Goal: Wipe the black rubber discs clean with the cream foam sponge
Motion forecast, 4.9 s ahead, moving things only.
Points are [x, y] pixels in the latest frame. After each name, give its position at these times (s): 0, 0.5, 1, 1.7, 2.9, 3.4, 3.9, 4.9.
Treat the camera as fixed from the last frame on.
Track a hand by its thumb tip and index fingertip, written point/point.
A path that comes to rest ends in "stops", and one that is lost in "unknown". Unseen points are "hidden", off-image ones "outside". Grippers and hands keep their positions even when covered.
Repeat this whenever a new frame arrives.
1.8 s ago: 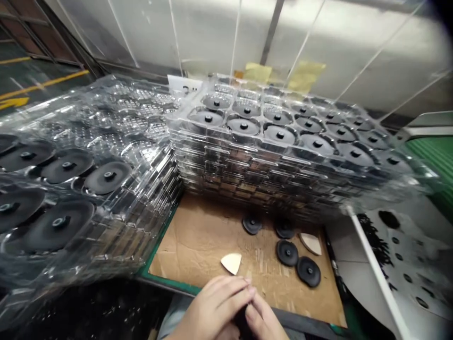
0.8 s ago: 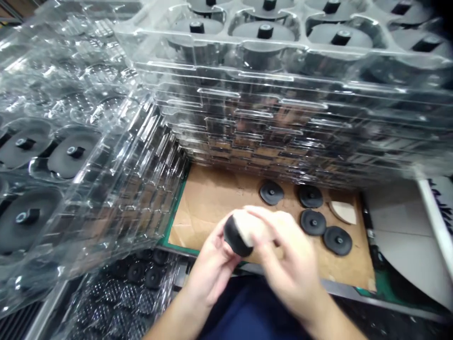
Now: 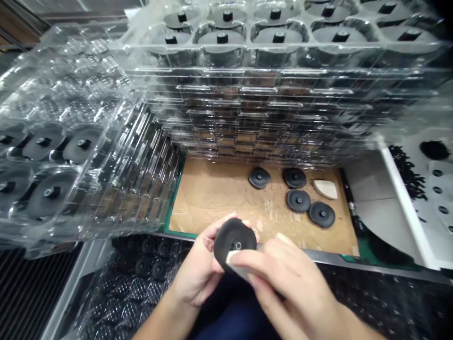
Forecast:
black rubber disc: [236, 246] [237, 263] [222, 253] [209, 228] [227, 240] [239, 237] [237, 238] [234, 240]
cream foam sponge: [238, 263] [231, 228] [201, 225] [248, 223] [231, 269] [257, 236] [262, 226] [271, 211]
left hand: [235, 262]/[240, 216] [242, 273]/[244, 238] [223, 257]/[238, 225] [186, 236]/[216, 209] [232, 256]/[230, 211] [229, 254]/[236, 211] unknown
right hand: [251, 267]/[230, 258] [235, 237]/[215, 233] [218, 231]/[199, 225] [249, 229]/[248, 214] [233, 254]/[213, 253] [266, 244]/[248, 235] [235, 230]/[213, 229] [269, 221]/[256, 207]

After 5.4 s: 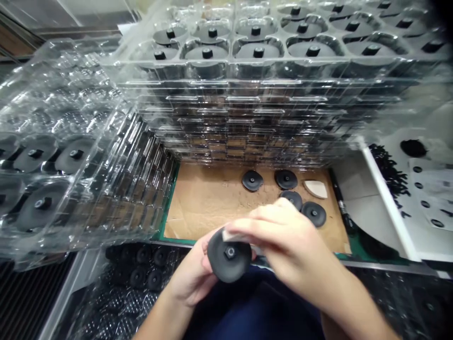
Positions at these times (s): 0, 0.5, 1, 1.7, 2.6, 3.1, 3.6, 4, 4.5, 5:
black rubber disc: [229, 254] [219, 249] [202, 229] [219, 252] [229, 242] [236, 251] [227, 256] [213, 241] [215, 239] [225, 244]
cream foam sponge: [234, 235] [240, 228] [244, 224] [207, 229] [260, 248] [244, 229] [234, 239] [226, 247] [215, 258] [234, 231]
left hand: [230, 259]/[250, 233] [204, 264]/[220, 215] [194, 246]/[199, 206] [220, 247]/[227, 220] [227, 254]/[232, 216] [232, 261]/[249, 228] [218, 251]/[240, 225] [199, 257]/[213, 217] [215, 257]/[223, 220] [216, 263]/[226, 215]
right hand: [242, 237]/[217, 241] [230, 238]/[204, 238] [242, 225]/[235, 217] [213, 238]/[202, 230] [262, 237]/[253, 232] [249, 226]/[227, 231] [229, 238]/[207, 245] [246, 232]/[240, 230] [213, 253]/[199, 248] [258, 239]/[233, 234]

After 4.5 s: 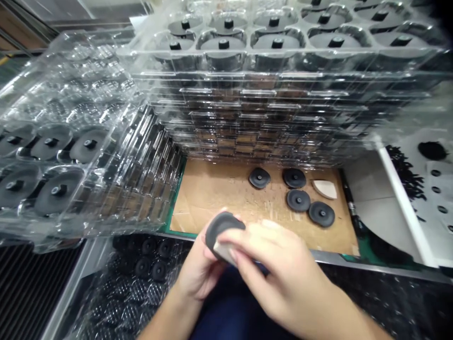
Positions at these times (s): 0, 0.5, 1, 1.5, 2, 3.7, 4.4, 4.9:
black rubber disc: [224, 234] [234, 239] [221, 239] [226, 245] [230, 251] outside [226, 241] [247, 235]
cream foam sponge: [226, 252] [244, 227] [255, 247] [243, 241] [225, 232] [240, 303] [241, 214] [241, 214]
right hand: [225, 247]/[210, 241] [269, 235]/[244, 230] [257, 235]/[251, 232] [226, 241]/[209, 241] [240, 231]/[220, 233] [260, 321]/[226, 310] [275, 245]/[264, 241] [261, 241]/[252, 230]

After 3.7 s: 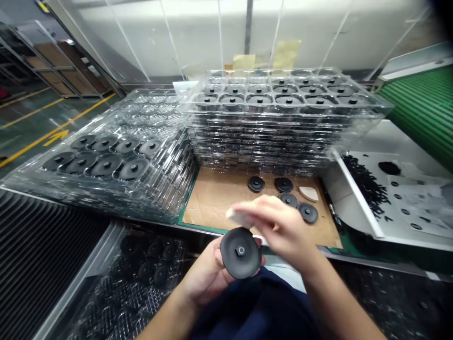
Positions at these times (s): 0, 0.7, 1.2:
black rubber disc: [241, 252] [231, 203] [245, 205]
cream foam sponge: [239, 218] [242, 207] [242, 207]
left hand: [241, 248]/[251, 238] [222, 201]/[228, 184] [246, 224]/[234, 176]
right hand: [249, 216]/[232, 215] [267, 222]/[260, 222] [255, 208]/[249, 202]

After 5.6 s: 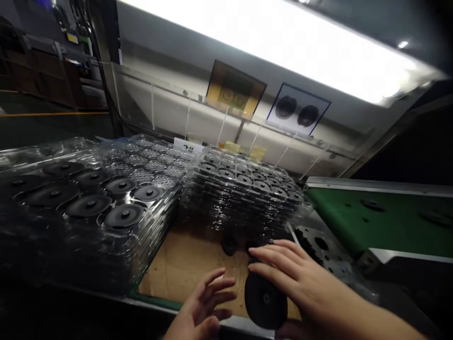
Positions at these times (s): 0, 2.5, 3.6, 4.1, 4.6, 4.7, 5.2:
cream foam sponge: hidden hidden hidden [243, 254] [239, 246] [246, 261] [251, 254]
black rubber disc: [266, 297] hidden [231, 257] [235, 260] [241, 251] [241, 253] [238, 253]
right hand: [270, 332]/[246, 269] [247, 248]/[236, 252] [233, 279]/[226, 279] [241, 251]/[233, 250] [248, 253]/[240, 245] [248, 262]/[240, 256] [253, 261]/[245, 254]

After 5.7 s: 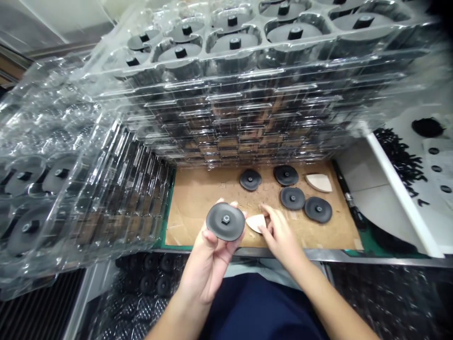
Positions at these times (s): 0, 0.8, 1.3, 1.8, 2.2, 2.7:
cream foam sponge: [256, 223] [250, 235] [275, 240] [266, 238] [261, 233] [265, 231]
black rubber disc: [226, 221] [228, 218] [234, 228] [235, 223] [234, 231] [238, 224]
left hand: [211, 226]/[221, 201] [220, 223]/[224, 200] [235, 235]/[230, 207] [228, 227]/[228, 200] [238, 235]/[231, 206] [230, 231]/[233, 203]
right hand: [264, 222]/[259, 208] [254, 231]/[247, 226] [270, 245]/[253, 237] [269, 234]/[261, 231] [258, 235]/[241, 228] [268, 226]/[260, 223]

